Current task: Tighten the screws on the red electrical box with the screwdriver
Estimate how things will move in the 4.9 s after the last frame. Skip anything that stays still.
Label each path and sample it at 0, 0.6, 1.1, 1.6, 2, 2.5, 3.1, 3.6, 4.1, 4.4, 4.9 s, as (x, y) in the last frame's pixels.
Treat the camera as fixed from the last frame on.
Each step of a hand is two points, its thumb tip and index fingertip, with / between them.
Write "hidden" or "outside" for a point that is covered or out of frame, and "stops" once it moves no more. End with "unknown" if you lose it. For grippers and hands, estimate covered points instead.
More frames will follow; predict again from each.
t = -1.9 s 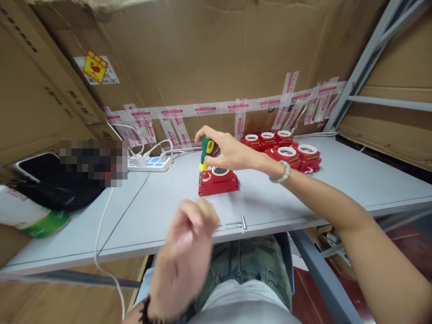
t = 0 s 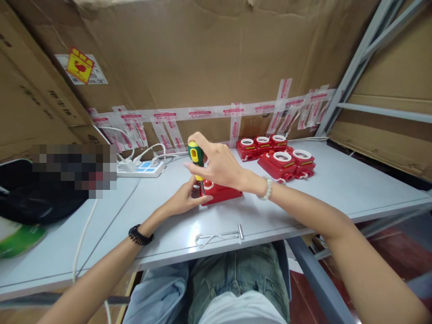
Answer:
green and yellow screwdriver: (198, 165) (205, 154) (272, 164) (256, 166) (243, 174) (243, 174) (256, 168) (251, 175) (248, 177) stops
red electrical box with white ring: (219, 192) (220, 189) (224, 186) (224, 186) (224, 186) (224, 186) (223, 185) (211, 175) stops
metal T-shaped key with white string: (225, 235) (225, 235) (238, 232) (227, 228) (228, 220) (228, 220) (228, 218) stops
left hand: (210, 195)/(207, 183) (211, 195)/(207, 182) (237, 239)/(237, 236) (222, 182)/(220, 186) (223, 182)/(224, 183) (226, 186)/(229, 187) (222, 193)/(225, 173) (210, 186)/(208, 163) (212, 191)/(211, 167) (211, 191)/(211, 168) (209, 189)/(207, 167)
right hand: (189, 164)/(188, 149) (190, 155)/(199, 138) (255, 162)/(257, 159) (236, 172)/(241, 173) (226, 179)/(229, 184) (228, 181)/(231, 182) (243, 175)/(244, 178) (244, 183)/(248, 184) (240, 185)/(246, 185) (239, 186)/(245, 186) (238, 183)/(242, 186)

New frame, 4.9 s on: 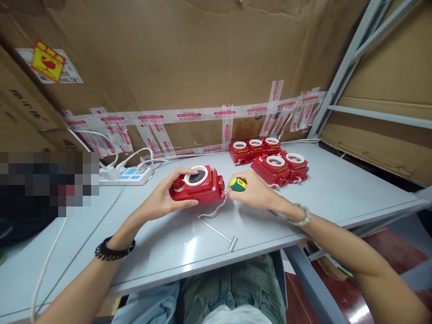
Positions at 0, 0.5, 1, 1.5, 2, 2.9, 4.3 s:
right hand: (229, 193)/(234, 195) (229, 191)/(237, 192) (228, 193)/(237, 194) (227, 193)/(234, 195) (229, 192)/(227, 189) (230, 187)/(230, 188) (228, 184)/(228, 186)

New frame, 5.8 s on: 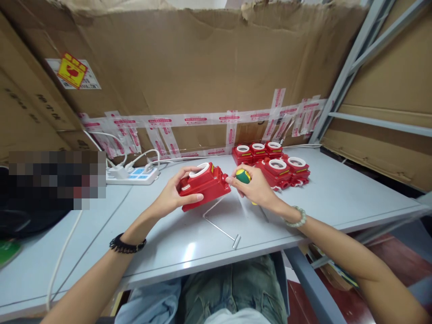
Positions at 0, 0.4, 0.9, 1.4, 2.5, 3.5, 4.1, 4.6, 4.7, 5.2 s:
green and yellow screwdriver: (245, 179) (239, 186) (262, 177) (261, 164) (255, 167) (246, 178) (238, 185) (235, 186) stops
red electrical box with white ring: (204, 186) (202, 190) (199, 188) (201, 188) (201, 188) (192, 183) (194, 191) (190, 191) stops
left hand: (204, 195)/(201, 170) (204, 198)/(204, 176) (200, 195)/(200, 173) (198, 197)/(198, 173) (200, 196)/(200, 173) (193, 188)/(191, 168) (196, 202)/(196, 179) (203, 198)/(210, 197) stops
right hand: (224, 179)/(233, 180) (220, 186)/(226, 187) (251, 150)/(251, 155) (284, 133)/(278, 148) (275, 138)/(266, 151) (248, 170)/(256, 180) (239, 180)/(245, 185) (236, 183)/(242, 187) stops

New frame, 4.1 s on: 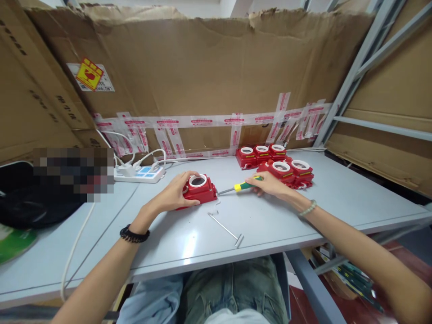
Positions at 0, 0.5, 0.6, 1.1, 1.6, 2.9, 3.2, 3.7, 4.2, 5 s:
green and yellow screwdriver: (242, 186) (238, 186) (238, 186) (237, 188) (280, 180) (256, 198) (251, 200) (242, 194) (238, 195) (264, 174)
red electrical box with white ring: (198, 191) (195, 190) (194, 191) (193, 191) (194, 191) (230, 193) (227, 192) (216, 194) (207, 193) (208, 192)
metal T-shaped key with white string: (225, 229) (225, 229) (225, 229) (225, 229) (225, 229) hidden hidden hidden (229, 197) (231, 197)
left hand: (201, 201)/(201, 179) (207, 197)/(213, 197) (207, 198)/(213, 197) (206, 199)/(213, 196) (206, 197)/(213, 197) (236, 206)/(245, 204) (226, 205)/(232, 177) (213, 210)/(217, 179) (202, 207)/(208, 179) (210, 203)/(210, 176)
right hand: (243, 181)/(248, 186) (239, 184)/(245, 188) (239, 182)/(245, 187) (238, 183)/(245, 187) (261, 177)/(269, 182) (249, 209)/(249, 199) (242, 211)/(248, 196) (239, 204)/(238, 195) (239, 201)/(229, 189) (251, 170)/(256, 173)

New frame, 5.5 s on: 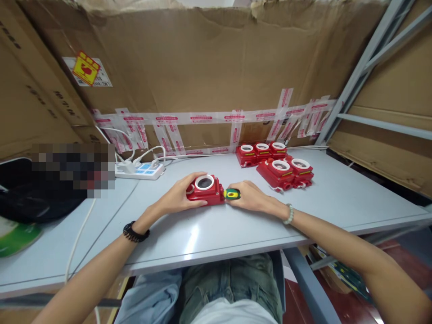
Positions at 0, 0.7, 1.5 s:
green and yellow screwdriver: (232, 193) (234, 213) (229, 221)
red electrical box with white ring: (205, 191) (196, 182) (201, 192)
metal T-shaped key with white string: (224, 207) (216, 223) hidden
left hand: (207, 202)/(206, 175) (200, 192)/(196, 167) (229, 229)/(225, 221)
right hand: (229, 200)/(231, 200) (239, 218)/(235, 217) (231, 228)/(230, 220)

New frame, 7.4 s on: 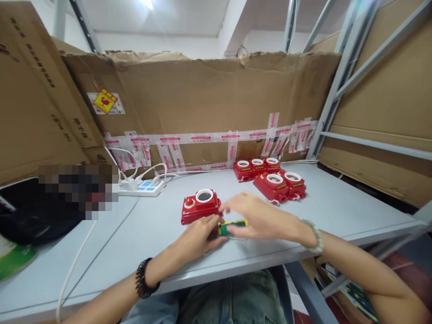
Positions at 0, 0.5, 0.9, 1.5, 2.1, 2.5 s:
green and yellow screwdriver: hidden (226, 212) (237, 181) (236, 178) (228, 182) (221, 184)
red electrical box with white ring: (201, 206) (201, 206) (201, 206) (213, 211) stops
left hand: (224, 237)/(222, 230) (221, 239)/(224, 225) (216, 228)/(218, 217) (222, 220)/(219, 197) stops

